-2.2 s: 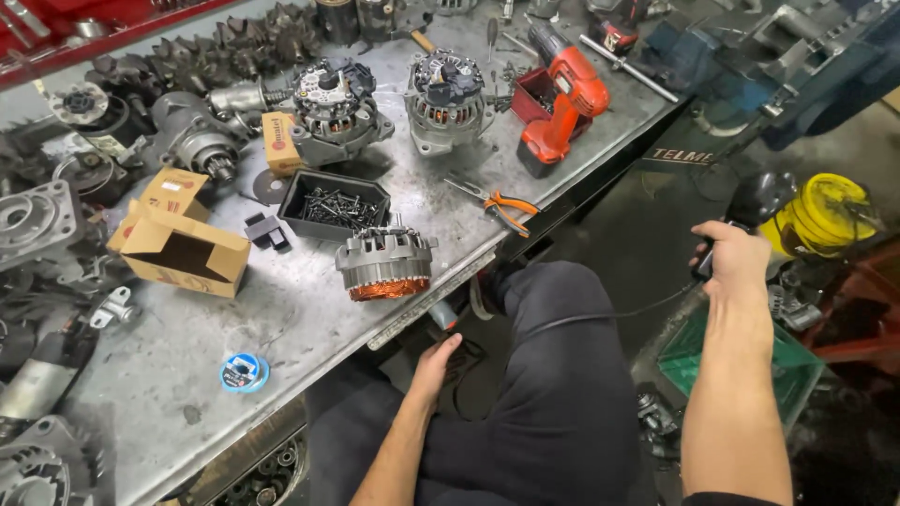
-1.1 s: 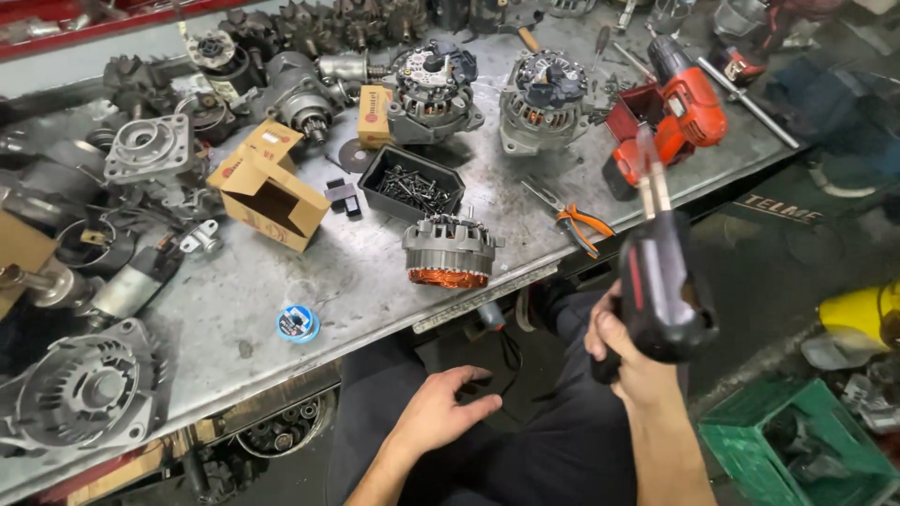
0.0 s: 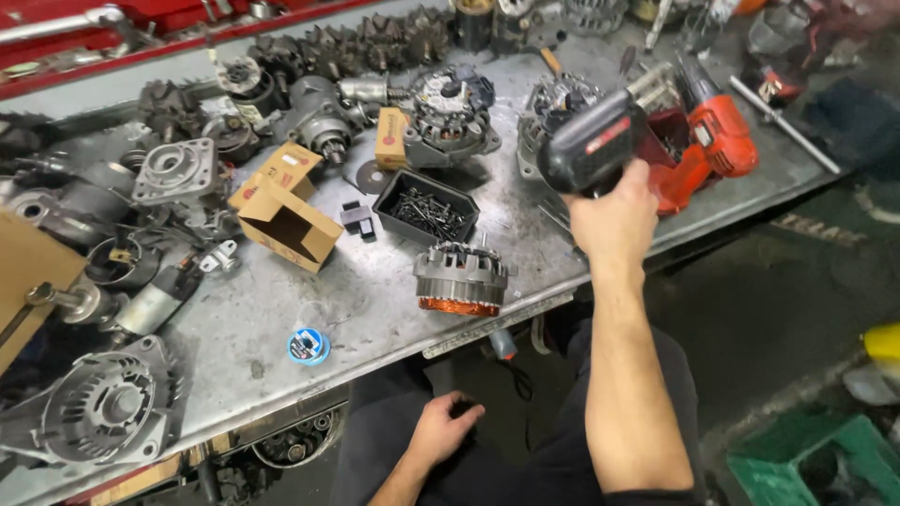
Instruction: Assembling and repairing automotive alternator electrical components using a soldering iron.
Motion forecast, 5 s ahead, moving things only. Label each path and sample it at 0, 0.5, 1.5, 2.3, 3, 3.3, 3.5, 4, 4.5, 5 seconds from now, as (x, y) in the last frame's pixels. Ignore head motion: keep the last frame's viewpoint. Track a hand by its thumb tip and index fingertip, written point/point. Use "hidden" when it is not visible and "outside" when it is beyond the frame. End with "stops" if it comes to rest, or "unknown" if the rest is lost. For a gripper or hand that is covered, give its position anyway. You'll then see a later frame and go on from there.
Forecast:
black soldering gun with red label: (598, 141) (583, 143) (607, 321) (600, 316) (590, 308) stops
blue solder wire spool: (308, 346) (308, 346) (283, 359) (367, 232) (367, 238) (371, 242) (371, 242) (367, 246) (365, 249) (360, 250)
left hand: (480, 411)/(474, 405) (475, 417)/(472, 402) (299, 367)/(268, 349) (381, 254)/(371, 212) (387, 251)/(370, 219) (392, 254)/(372, 224) (391, 252)/(373, 225) (388, 254)/(369, 232) (387, 257)/(367, 237) (384, 258)/(366, 240)
right hand: (558, 181)/(612, 165) (552, 191)/(603, 167) (608, 363)/(571, 355) (609, 362)/(566, 355) (602, 360)/(563, 348) (594, 358)/(558, 348) stops

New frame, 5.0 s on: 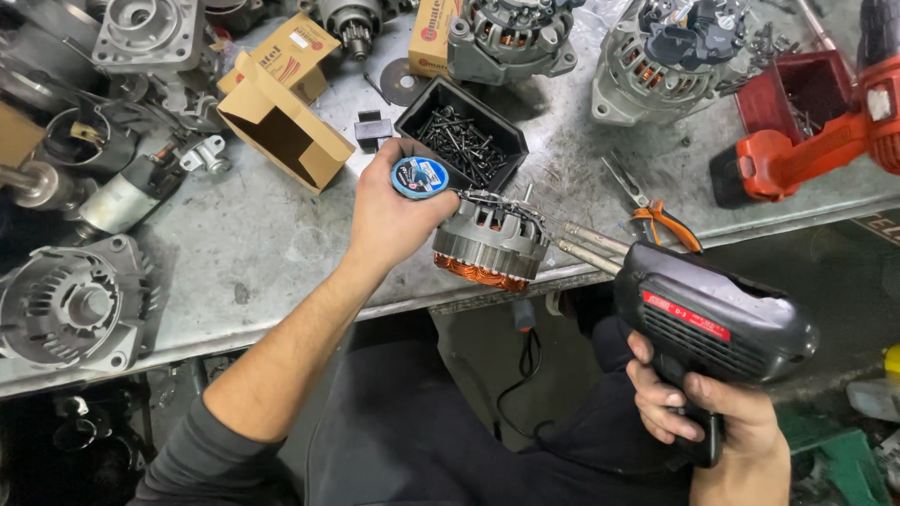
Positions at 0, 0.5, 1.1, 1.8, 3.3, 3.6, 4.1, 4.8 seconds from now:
blue solder wire spool: (419, 177) (421, 177) (432, 182) (432, 181) (436, 179) (440, 181) (441, 183) (449, 184)
left hand: (449, 195)/(429, 165) (449, 195)/(428, 167) (457, 198)/(435, 164) (458, 196)/(436, 161) (461, 198)/(440, 162) (465, 199)/(442, 161) stops
right hand: (701, 390)/(642, 356) (706, 389)/(642, 353) (707, 394)/(646, 355) (702, 397)/(643, 359) (708, 400)/(646, 358) (713, 399)/(649, 354) stops

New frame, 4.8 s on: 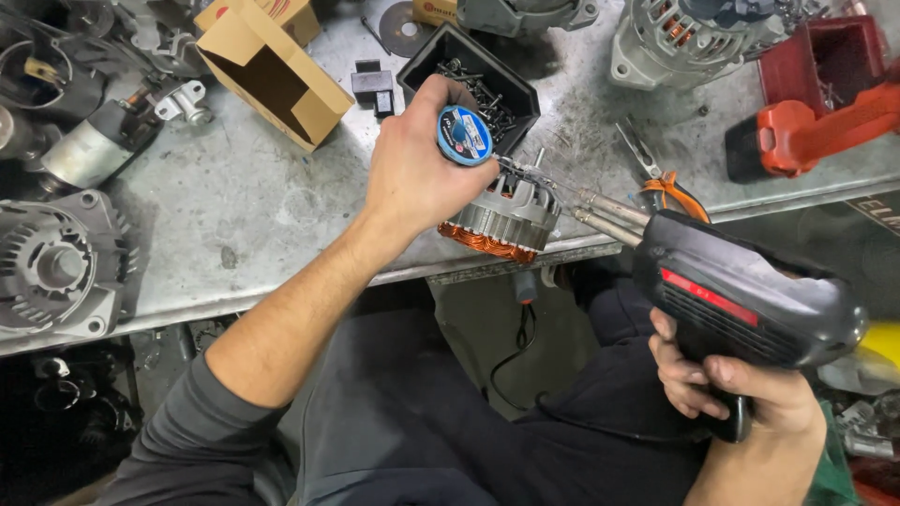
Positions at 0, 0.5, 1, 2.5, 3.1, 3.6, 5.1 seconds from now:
black soldering gun with red label: (731, 298) (734, 298) (732, 301) (732, 291) (743, 277) stops
blue solder wire spool: (464, 135) (477, 140) (480, 140) (490, 137) (485, 134) (475, 133) (490, 139)
left hand: (485, 156)/(465, 108) (490, 158)/(475, 97) (497, 161)/(482, 101) (504, 157)/(493, 97) (501, 156)/(489, 100) (494, 157)/(478, 107) (503, 159)/(494, 100)
right hand: (731, 380)/(661, 328) (731, 383)/(662, 328) (727, 385)/(662, 334) (725, 375)/(667, 324) (741, 361)/(691, 303) (745, 362)/(695, 297) (740, 363)/(688, 301)

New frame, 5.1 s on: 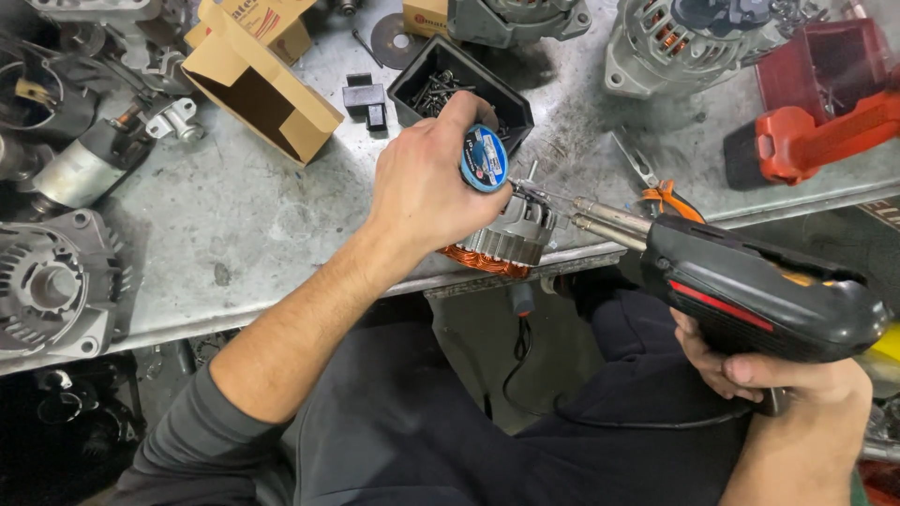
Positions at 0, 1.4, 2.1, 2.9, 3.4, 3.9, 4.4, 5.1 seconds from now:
black soldering gun with red label: (748, 295) (748, 299) (744, 300) (745, 304) (744, 304) (748, 303) (744, 307) (787, 317)
blue solder wire spool: (482, 157) (480, 158) (484, 159) (476, 154) (476, 155) (473, 155) (472, 156) (383, 178)
left hand: (496, 177)/(485, 118) (492, 176)/(483, 122) (497, 179)/(486, 121) (492, 174)/(478, 119) (491, 174)/(476, 123) (491, 176)/(475, 121) (489, 176)/(473, 120) (420, 191)/(384, 142)
right hand: (739, 381)/(686, 316) (736, 383)/(687, 314) (733, 385)/(680, 316) (731, 387)/(680, 312) (728, 388)/(678, 315) (734, 388)/(684, 315) (727, 392)/(680, 316) (765, 375)/(696, 332)

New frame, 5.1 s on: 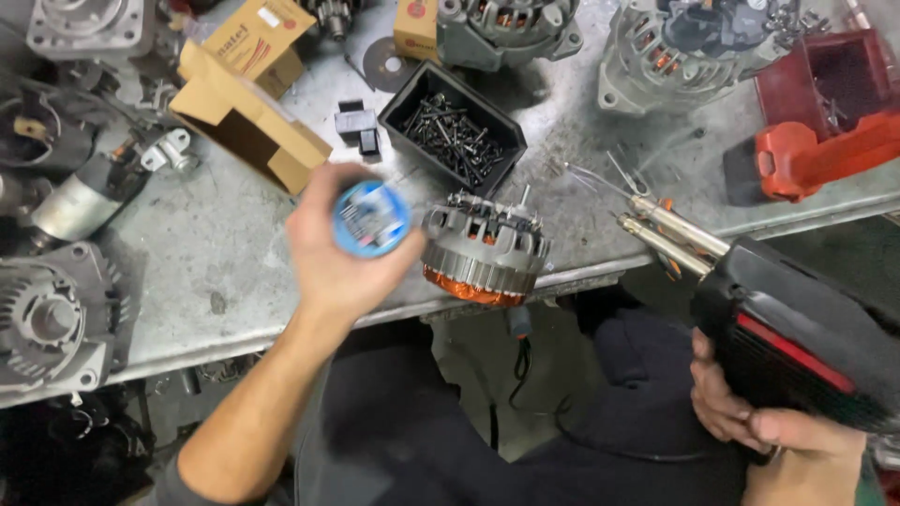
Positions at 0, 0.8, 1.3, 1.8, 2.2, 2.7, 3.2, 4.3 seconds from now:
black soldering gun with red label: (795, 340) (837, 281) (813, 277) (802, 277) (791, 257) (769, 261) (746, 258) (708, 163)
blue solder wire spool: (370, 219) (320, 256) (318, 267) stops
alternator half with exposed copper stator windings: (484, 250) (484, 250) (490, 241) (476, 242) (461, 260) (470, 267) (460, 267) (457, 349)
left hand: (411, 225)/(373, 180) (350, 256)/(307, 229) (544, 288)/(429, 212) (507, 267)/(422, 204) (468, 294)/(392, 222) (476, 301)/(403, 235) (460, 304)/(390, 236) (347, 412)/(384, 262)
right hand: (772, 402)/(701, 353) (840, 360)/(728, 296) (741, 362)/(708, 280) (732, 364)/(695, 276) (780, 332)/(729, 280) (778, 325)/(728, 277) (759, 315)/(707, 275) (757, 307)/(729, 274)

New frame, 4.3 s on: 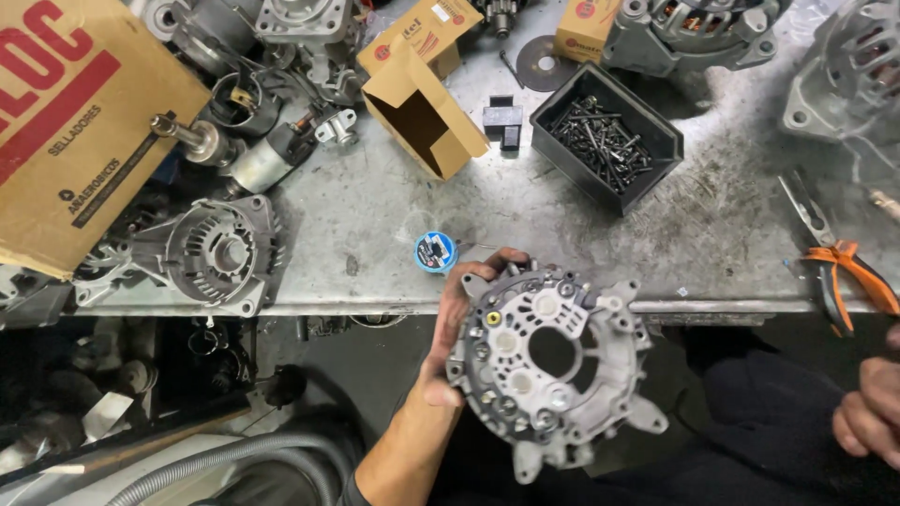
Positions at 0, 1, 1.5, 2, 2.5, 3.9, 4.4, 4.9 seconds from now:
black soldering gun with red label: (886, 205) outside outside outside outside outside outside outside
alternator half with exposed copper stator windings: (548, 363) (585, 277) (593, 281) (590, 277) (609, 277) (623, 268) (622, 266) (620, 277)
left hand: (448, 400)/(494, 268) (617, 317)/(552, 259) (627, 320)/(566, 263) (621, 311)/(558, 252) (624, 295)/(550, 231) (623, 263)/(540, 227) (609, 272)/(517, 231) (507, 353)/(471, 310)
right hand: outside/(896, 343) outside/(873, 360) outside/(863, 360) outside/(885, 366) outside/(887, 359) outside outside outside

